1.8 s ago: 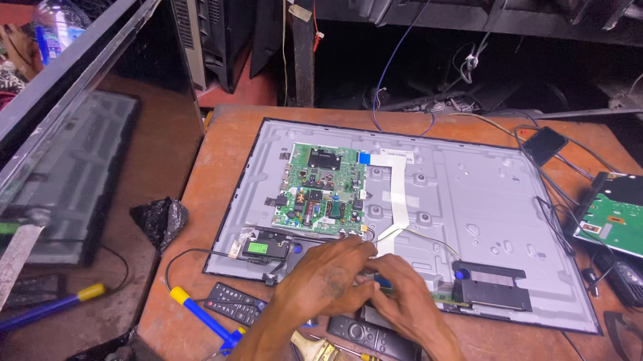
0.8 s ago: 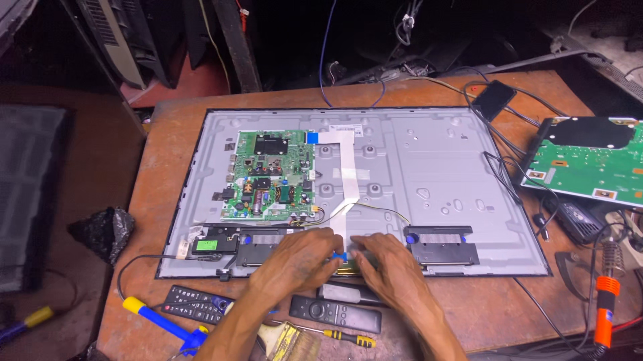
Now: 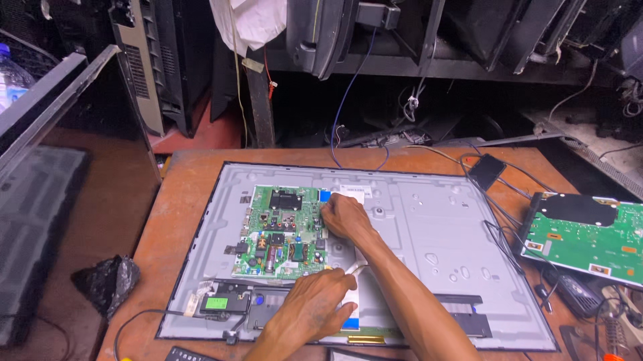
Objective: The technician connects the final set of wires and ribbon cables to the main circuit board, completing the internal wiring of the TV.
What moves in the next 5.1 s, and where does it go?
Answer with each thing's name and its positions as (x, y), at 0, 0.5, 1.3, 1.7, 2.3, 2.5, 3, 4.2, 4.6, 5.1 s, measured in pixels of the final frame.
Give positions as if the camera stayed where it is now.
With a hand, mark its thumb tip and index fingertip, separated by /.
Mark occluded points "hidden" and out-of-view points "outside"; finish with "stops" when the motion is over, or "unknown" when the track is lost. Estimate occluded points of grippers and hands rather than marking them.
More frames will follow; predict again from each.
white flat ribbon cable with blue ends: (360, 221) (358, 230) (358, 224) (360, 228) (360, 242) (362, 245) (357, 239) (361, 236) stops
left hand: (352, 312)/(350, 296) (344, 279)/(335, 261) (324, 258)/(330, 256) (322, 256)/(331, 256) (348, 286)/(340, 262) (353, 288)/(343, 265) (362, 303)/(352, 276) (275, 301)/(275, 272) (295, 320)/(299, 308) (283, 313)/(295, 313)
right hand: (329, 211)/(333, 219) (325, 208)/(336, 219) (318, 200)/(329, 211) (331, 219)/(329, 226) (351, 205)/(347, 199) (359, 214)/(352, 203) (349, 248)/(351, 225) (335, 278)/(340, 288) stops

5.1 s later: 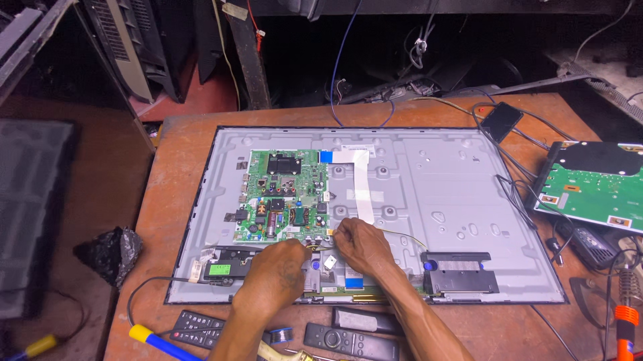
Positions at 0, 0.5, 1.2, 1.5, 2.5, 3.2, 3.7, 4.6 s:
thin speaker wires with yellow plug: (332, 236) (335, 238) (317, 247) (316, 247) (324, 215) (304, 246) stops
left hand: (286, 276)/(298, 276) (289, 277)/(298, 277) (310, 291)/(300, 262) (311, 292)/(303, 259) (315, 291)/(309, 254) (314, 274)/(307, 266) (297, 254)/(303, 242) (295, 257)/(300, 260)
right hand: (338, 237)/(345, 247) (342, 239)/(347, 248) (328, 258)/(325, 249) (326, 258)/(321, 247) (321, 244)/(321, 243) (347, 257)/(347, 248) (332, 255)/(320, 249) (329, 258)/(325, 254)

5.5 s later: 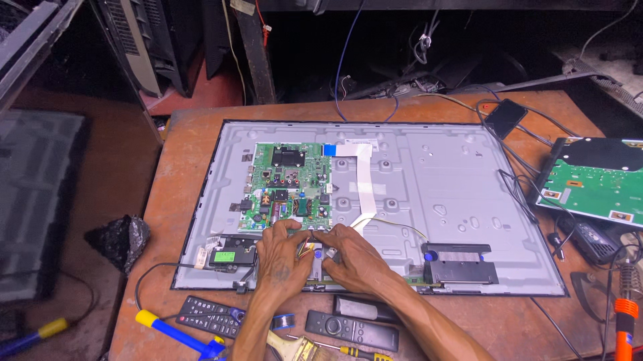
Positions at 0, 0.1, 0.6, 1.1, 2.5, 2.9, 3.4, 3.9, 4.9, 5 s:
thin speaker wires with yellow plug: (307, 247) (308, 246) (316, 238) (319, 235) (323, 238) (326, 230) (336, 222) (335, 220) (313, 224) (302, 215)
left hand: (311, 258)/(313, 240) (311, 257)/(312, 240) (312, 250)/(309, 244) (316, 249)/(310, 242) (314, 261)/(310, 243) (319, 256)/(311, 241) (320, 252)/(316, 242) (317, 255)/(312, 242) (317, 249)/(309, 249) (306, 243)/(305, 246)
right hand: (329, 265)/(311, 234) (330, 267)/(310, 233) (331, 266)/(308, 244) (334, 266)/(316, 245) (334, 265)/(310, 237) (333, 264)/(311, 236) (333, 266)/(316, 241) (334, 266)/(315, 236) (322, 249)/(321, 238) (330, 243)/(318, 238)

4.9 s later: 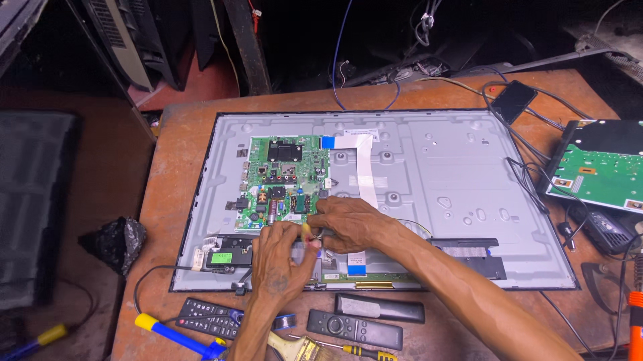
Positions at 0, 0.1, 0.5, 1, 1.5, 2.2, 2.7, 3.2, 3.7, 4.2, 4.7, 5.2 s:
thin speaker wires with yellow plug: (305, 230) (292, 220) (295, 220) (300, 217) (299, 212) (333, 267) stops
black rectangular TV speaker: (313, 270) (313, 270) (313, 270) (313, 270) (313, 270) (302, 263) (298, 258) (289, 281) (292, 307) stops
flat black cable with connector: hidden hidden hidden hidden hidden hidden hidden (302, 240) (312, 236) (311, 231) (306, 226) (306, 235)
left hand: (315, 247)/(308, 248) (305, 242)/(303, 244) (298, 243)/(300, 243) (298, 239)/(304, 238) (309, 241)/(312, 238) (317, 300)/(302, 239) (311, 289)/(301, 237) (310, 314)/(303, 259) (309, 248)/(304, 245) (304, 239)/(305, 241) (302, 235)/(302, 229) (309, 245)/(309, 238)
right hand: (321, 246)/(320, 235) (329, 241)/(317, 235) (319, 237)/(322, 236) (329, 244)/(321, 238) (325, 270)/(323, 244) (312, 295)/(320, 242) (312, 286)/(324, 242) (307, 322)/(315, 262) (332, 264)/(328, 241) (327, 243)/(317, 235) (318, 241)/(317, 236) (317, 238)/(321, 236)

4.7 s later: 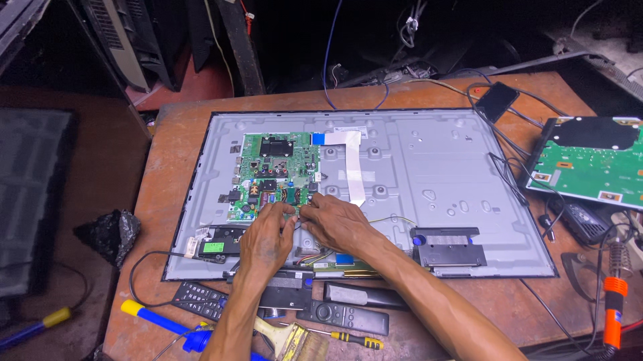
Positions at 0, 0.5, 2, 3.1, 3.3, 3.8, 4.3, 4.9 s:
left hand: (292, 224)/(292, 218) (299, 233)/(299, 227) (307, 229)/(303, 229) (306, 230)/(302, 228) (306, 231)/(301, 231) (311, 235)/(303, 230) (307, 229)/(304, 226) (306, 231)/(306, 226)
right hand: (308, 230)/(307, 226) (307, 228)/(310, 226) (315, 222)/(322, 229) (314, 221)/(317, 227) (312, 221)/(314, 227) (323, 229)/(323, 227) (318, 226)/(320, 223) (313, 222)/(319, 228)

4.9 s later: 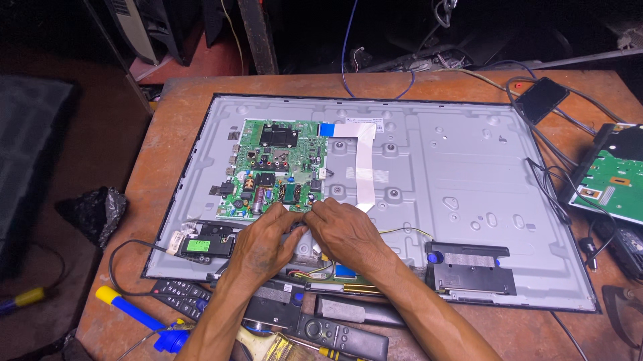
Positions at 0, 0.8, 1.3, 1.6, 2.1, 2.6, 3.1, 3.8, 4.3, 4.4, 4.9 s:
flat black cable with connector: (300, 224) (302, 224) (298, 228) (296, 228) (293, 224) (291, 228) (289, 228) (289, 244) (290, 240) (287, 236) (287, 236)
left hand: (302, 234)/(304, 228) (301, 234)/(298, 238) (298, 240)/(279, 259) (298, 241)/(287, 234) (294, 230)/(291, 224) (295, 235)/(291, 230) (294, 233)/(291, 231) (279, 239)/(270, 248) (250, 220)/(265, 239) (231, 219)/(257, 235) (145, 210)/(185, 190)
right hand: (311, 224)/(317, 232) (313, 227)/(317, 231) (317, 247)/(313, 244) (309, 227)/(312, 225) (301, 232)/(305, 228) (301, 228)/(307, 233) (302, 226)/(307, 230) (317, 222)/(315, 223) (339, 241)/(338, 226) (342, 239)/(344, 224) (321, 240)/(332, 208)

